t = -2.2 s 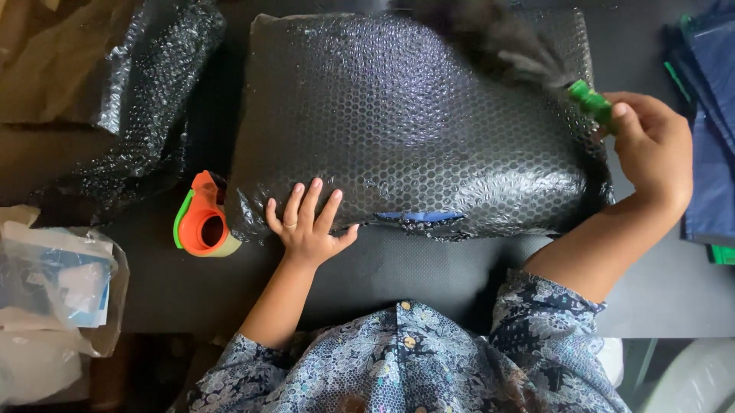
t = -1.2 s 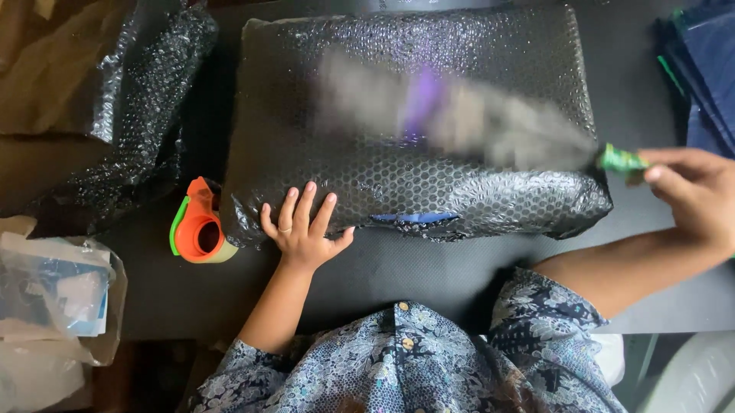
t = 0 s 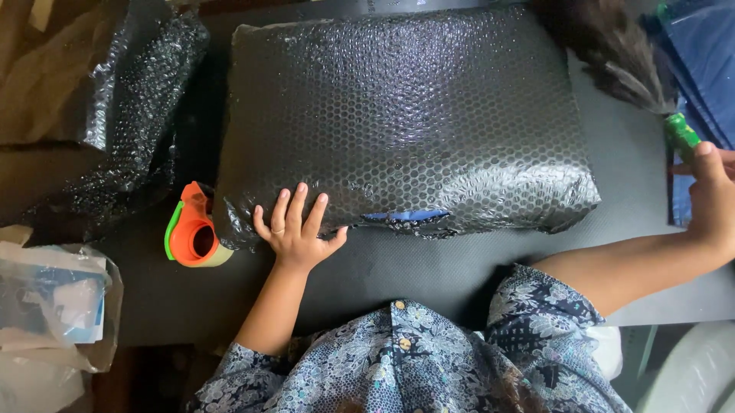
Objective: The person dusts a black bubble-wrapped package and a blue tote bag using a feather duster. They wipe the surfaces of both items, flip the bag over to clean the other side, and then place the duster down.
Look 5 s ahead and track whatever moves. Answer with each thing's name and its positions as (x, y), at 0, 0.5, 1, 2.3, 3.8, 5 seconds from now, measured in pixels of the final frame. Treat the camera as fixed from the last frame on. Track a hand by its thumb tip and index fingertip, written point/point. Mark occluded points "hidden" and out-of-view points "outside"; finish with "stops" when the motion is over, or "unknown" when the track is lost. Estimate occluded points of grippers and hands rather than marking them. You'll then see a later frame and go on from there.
feather duster with green handle: (620, 55) (523, 109) outside (455, 24) (296, 165) (269, 117)
left hand: (345, 227)/(324, 195) (345, 226)/(323, 194) (355, 254)/(343, 220) (375, 232)/(371, 209) (373, 226)/(373, 207) (368, 228)/(373, 207)
right hand: (706, 150)/(700, 159) (662, 165)/(654, 166) (696, 96)/(705, 77) (507, 53)/(517, 48) (423, 155)/(427, 135) (359, 156)/(360, 140)

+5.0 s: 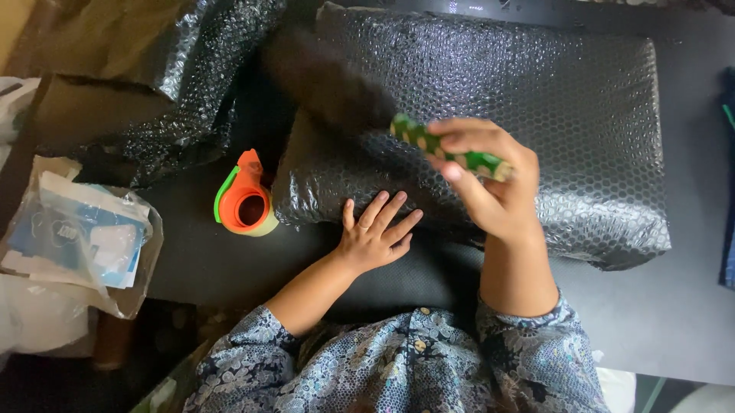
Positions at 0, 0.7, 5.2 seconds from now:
feather duster with green handle: (362, 106) (379, 56) hidden
left hand: (409, 232)/(423, 213) (409, 232)/(425, 213) (323, 181)/(307, 153)
right hand: (446, 164)/(448, 147) (454, 125)/(460, 113) unknown

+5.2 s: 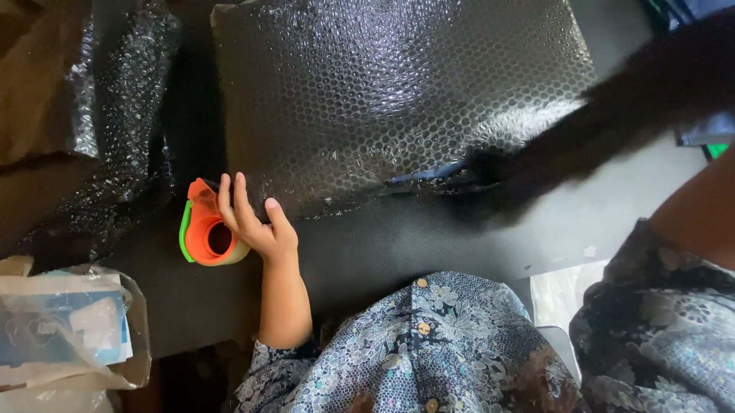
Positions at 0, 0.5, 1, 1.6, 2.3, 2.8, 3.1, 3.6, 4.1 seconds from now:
black bubble-wrapped package: (408, 94) (408, 94) (408, 94) (421, 111) (642, 211) (682, 345) (684, 330) (730, 345) (730, 345)
blue tote bag: hidden hidden (630, 72) (630, 72) (630, 72) (630, 72) (630, 72) (630, 72) (729, 103)
left hand: (265, 197)/(237, 175) (265, 195)/(238, 173) (260, 201)/(233, 173) (254, 180)/(220, 199) (462, 272)/(446, 203) (572, 333)/(588, 319) (475, 236)/(481, 217) (343, 240)/(341, 221) (385, 212)/(384, 199)

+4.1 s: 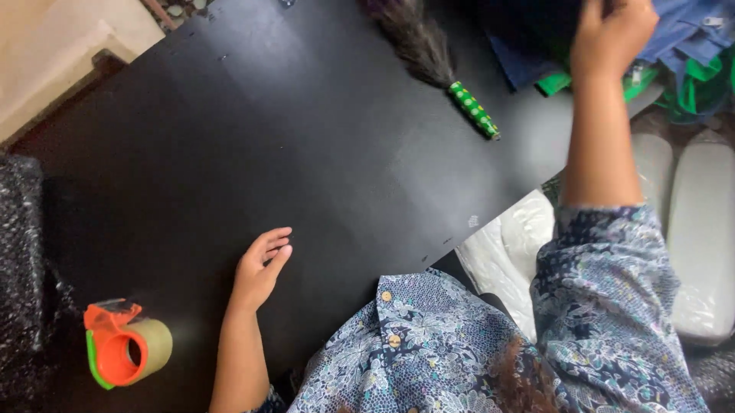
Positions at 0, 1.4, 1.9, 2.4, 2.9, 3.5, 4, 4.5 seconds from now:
blue tote bag: (563, 23) (277, 162) (237, 172) (271, 147) (263, 147) (279, 134) (255, 143) (279, 140)
left hand: (288, 247)/(290, 231) (300, 210)/(288, 204) (279, 203)/(287, 192) (255, 194)/(281, 179) (224, 208)/(222, 197) (180, 255)/(153, 235) (245, 244)/(218, 221) (241, 264)/(213, 238)
right hand: outside/(601, 18) (365, 184)/(354, 161) (245, 247)/(228, 229) (322, 165)/(317, 156) (350, 125)/(327, 91) (446, 58)/(462, 14) (359, 73)/(313, 33) (441, 70)/(458, 36)

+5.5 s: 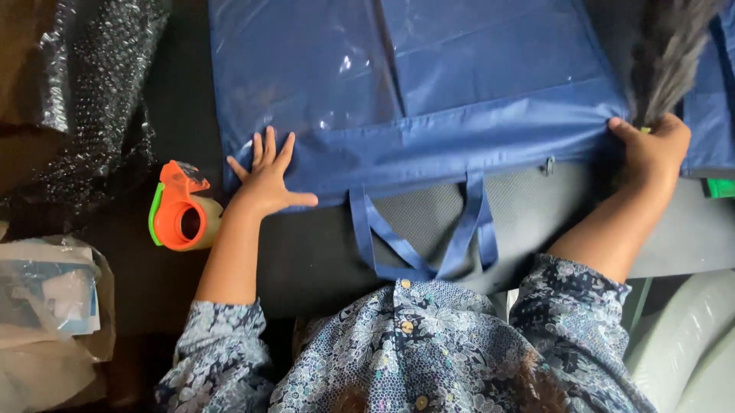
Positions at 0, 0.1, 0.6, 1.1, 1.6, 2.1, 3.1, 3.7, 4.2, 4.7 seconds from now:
feather duster with green handle: (668, 57) (674, 59) outside (349, 93) (343, 75) (371, 4) (412, 98) (417, 121) outside (469, 41)
left hand: (316, 199)/(290, 135) (318, 187)/(294, 121) (418, 190)/(423, 139) (426, 186)/(429, 144) stops
right hand: (608, 122)/(629, 115) (607, 117)/(632, 117) (514, 91)/(520, 55) (453, 85)/(454, 79) (449, 84)/(452, 65) (453, 55)/(458, 45) (519, 110)/(514, 91) (530, 122)/(519, 116) (552, 75)/(548, 82) (548, 97)/(551, 86)

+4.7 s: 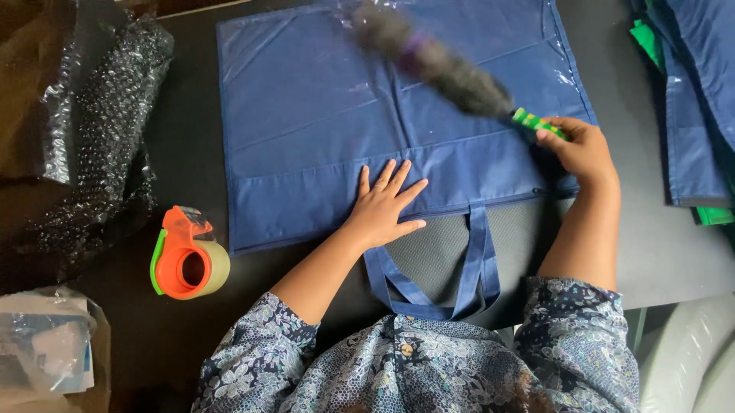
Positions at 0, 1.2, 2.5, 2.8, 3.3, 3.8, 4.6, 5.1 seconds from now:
feather duster with green handle: (462, 84) (469, 134) (600, 46) (533, 66) (629, 62) (620, 62) stops
blue tote bag: (400, 109) (400, 109) (400, 109) (400, 109) (400, 109) (402, 114) (268, 54) (290, 74)
right hand: (538, 133)/(540, 123) (565, 165)/(554, 154) (613, 122)/(618, 110) (583, 127)/(591, 117) (574, 138)/(618, 125) (570, 146)/(587, 144) (359, 211)/(355, 194) (391, 169)/(390, 145)

